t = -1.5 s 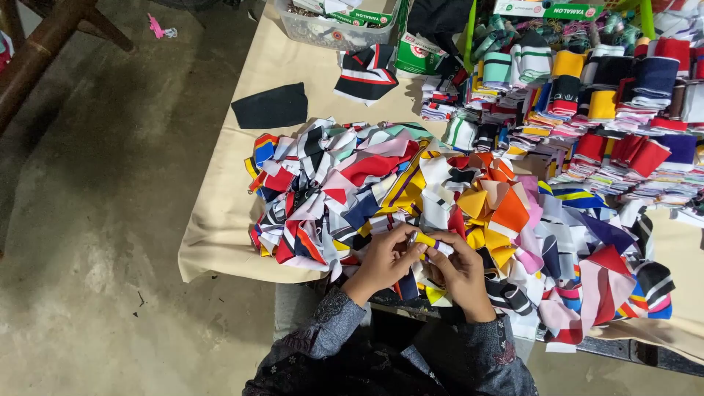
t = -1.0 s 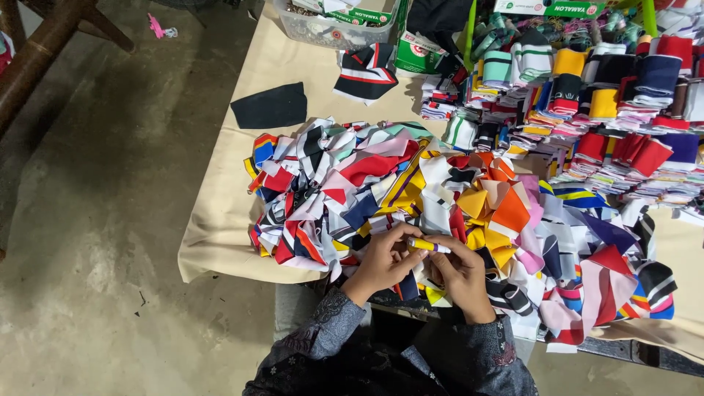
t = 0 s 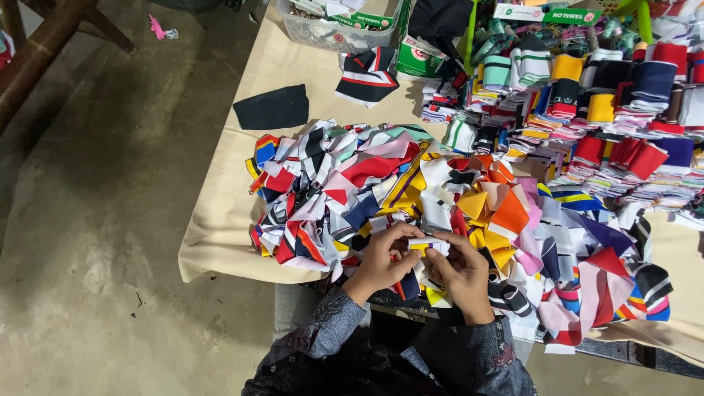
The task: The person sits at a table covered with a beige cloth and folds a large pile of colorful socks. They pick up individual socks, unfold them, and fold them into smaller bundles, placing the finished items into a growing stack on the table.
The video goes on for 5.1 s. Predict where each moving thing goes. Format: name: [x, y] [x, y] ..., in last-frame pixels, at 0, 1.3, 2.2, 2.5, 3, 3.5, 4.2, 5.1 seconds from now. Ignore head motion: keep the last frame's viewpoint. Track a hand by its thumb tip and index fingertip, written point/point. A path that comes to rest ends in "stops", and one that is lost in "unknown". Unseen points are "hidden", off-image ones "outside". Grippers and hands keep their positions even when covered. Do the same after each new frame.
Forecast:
left hand: [419, 254]/[422, 238] [423, 251]/[423, 242] [424, 250]/[425, 243] [424, 250]/[425, 243] [423, 246]/[423, 250] [427, 248]/[422, 253] [426, 237]/[421, 254] [413, 257]/[419, 243]
right hand: [430, 248]/[433, 231] [432, 248]/[429, 235] [428, 253]/[429, 243] [429, 255]/[429, 242] [434, 251]/[430, 246] [431, 253]/[427, 248] [429, 256]/[428, 248] [411, 268]/[413, 251]

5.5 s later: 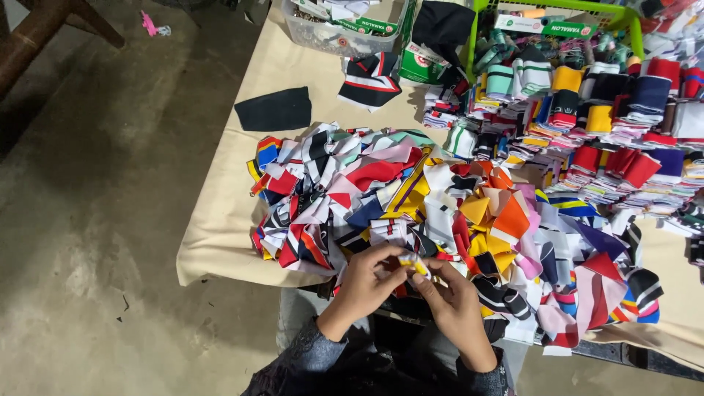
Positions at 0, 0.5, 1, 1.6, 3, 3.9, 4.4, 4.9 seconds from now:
small yellow sock with purple and white edge: [415, 265] [419, 266] [430, 269] [422, 288] [431, 294] [421, 306] [413, 300] [372, 233]
left hand: [409, 271]/[410, 256] [418, 271]/[424, 265] [426, 279]/[425, 259] [415, 293]/[411, 281] [426, 301]/[426, 290] [414, 321]/[415, 305] [413, 299]/[414, 284] [367, 238]/[373, 229]
right hand: [415, 279]/[412, 264] [424, 280]/[427, 267] [445, 280]/[448, 277] [447, 299]/[446, 290] [435, 303]/[434, 286] [433, 299]/[431, 289] [416, 291]/[418, 282] [456, 276]/[453, 270]

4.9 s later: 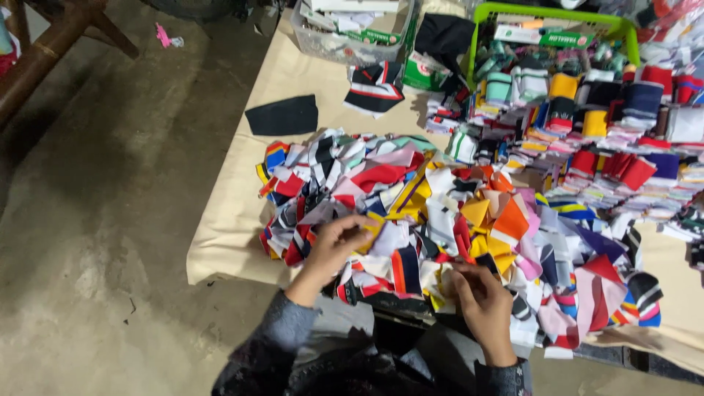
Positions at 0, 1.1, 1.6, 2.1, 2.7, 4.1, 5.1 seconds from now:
small yellow sock with purple and white edge: [376, 232] [443, 98] [446, 107] [443, 117] [448, 103] stops
left hand: [371, 237]/[377, 228] [439, 96]/[451, 83] [438, 108]/[446, 98] [440, 132]/[446, 108] [431, 117]/[444, 107] [399, 272]/[408, 261] [401, 268]/[408, 262]
right hand: [457, 276]/[455, 270] [467, 281]/[466, 283] [464, 282]/[463, 282] [463, 278]/[463, 278] [462, 277]/[461, 277] [510, 294]/[540, 280] [457, 285]/[495, 265]

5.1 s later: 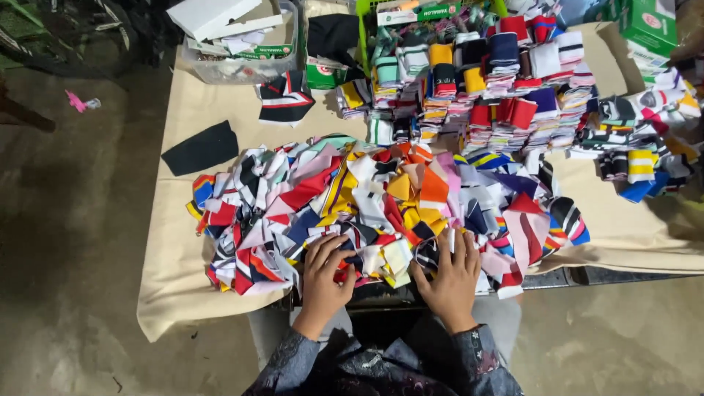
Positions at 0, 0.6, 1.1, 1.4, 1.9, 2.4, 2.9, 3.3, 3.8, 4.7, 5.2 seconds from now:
long yellow sock with purple stripe: [338, 189] [338, 189] [350, 180] [336, 173] [341, 264] [384, 282] [438, 277] [423, 272] [480, 275] [382, 331] [407, 335]
left hand: [350, 263]/[354, 255] [360, 197]/[365, 191] [355, 174]/[351, 168] [329, 170]/[335, 163] [336, 271]/[333, 245] [376, 282]/[391, 267] [344, 271]/[355, 267] [386, 303]/[382, 284] [382, 285]/[379, 279] [344, 273]/[331, 249] [379, 340]/[406, 288]
right hand: [411, 263]/[438, 233] [427, 249]/[444, 235] [429, 249]/[445, 236] [431, 250]/[447, 237] [432, 259]/[445, 234] [377, 305]/[376, 307] [474, 272]/[469, 263] [444, 270]/[436, 259] [515, 272]/[491, 258] [420, 332]/[393, 334] [414, 341]/[404, 347]

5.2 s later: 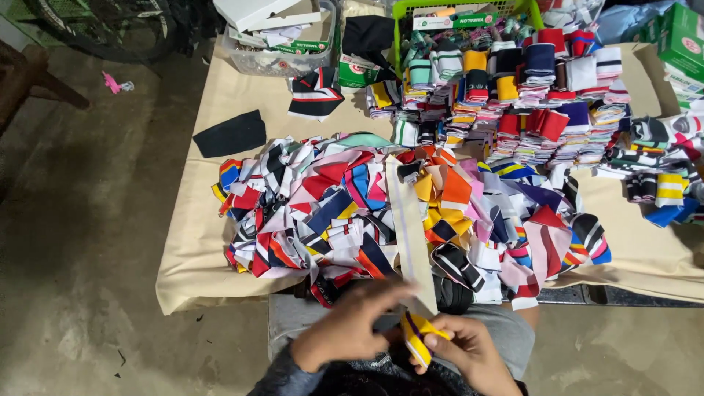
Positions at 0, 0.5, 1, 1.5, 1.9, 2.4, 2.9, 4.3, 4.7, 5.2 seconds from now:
long yellow sock with purple stripe: [418, 333] [380, 309] [506, 296] [429, 325] [413, 295] [413, 294] [386, 285] [406, 335] [398, 325] [405, 333]
left hand: [390, 335]/[421, 286] [315, 241]/[320, 222] [431, 375]/[448, 315] [417, 323]/[439, 290] [414, 320]/[416, 281] [415, 325]/[423, 295] [359, 278]/[359, 238] [400, 326]/[401, 315] [391, 300]/[383, 309] [411, 323]/[388, 323]
right hand: [425, 340]/[414, 345] [439, 379]/[418, 364] [519, 323]/[512, 324] [441, 359]/[420, 335] [417, 321]/[414, 294] [408, 318]/[400, 324] [429, 336]/[423, 329] [404, 343]/[393, 336] [410, 337]/[404, 336] [400, 338]/[388, 331]

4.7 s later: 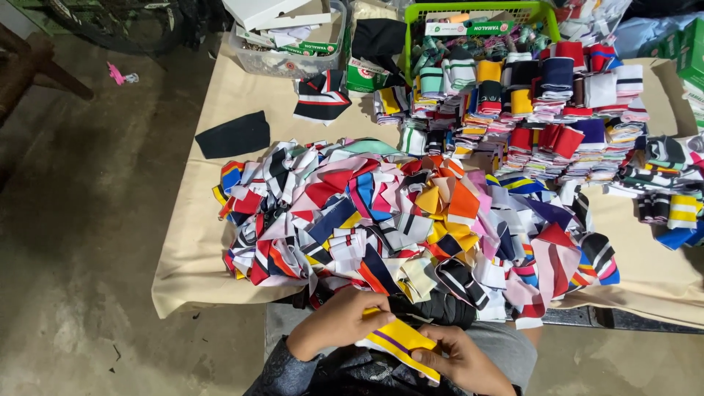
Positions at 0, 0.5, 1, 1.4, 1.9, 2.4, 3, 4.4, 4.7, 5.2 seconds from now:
long yellow sock with purple stripe: [399, 341] [407, 351] [406, 350] [402, 347] [407, 332] [401, 330] [402, 328] [397, 316] stops
left hand: [393, 317]/[385, 325] [414, 342]/[390, 340] [407, 337]/[401, 332] [405, 331]/[405, 328] [404, 318]/[399, 326] [399, 320]/[399, 324] [402, 316]/[394, 325] [407, 307]/[400, 317] [412, 310]/[404, 320] [409, 307]/[404, 313]
right hand: [411, 354]/[405, 352] [401, 356]/[389, 347] [405, 352]/[390, 337] [407, 348]/[392, 328] [415, 334]/[409, 332] [413, 332]/[406, 331] [416, 327]/[410, 326] [390, 325]/[386, 321] [385, 329]/[385, 340] [383, 334]/[380, 344]

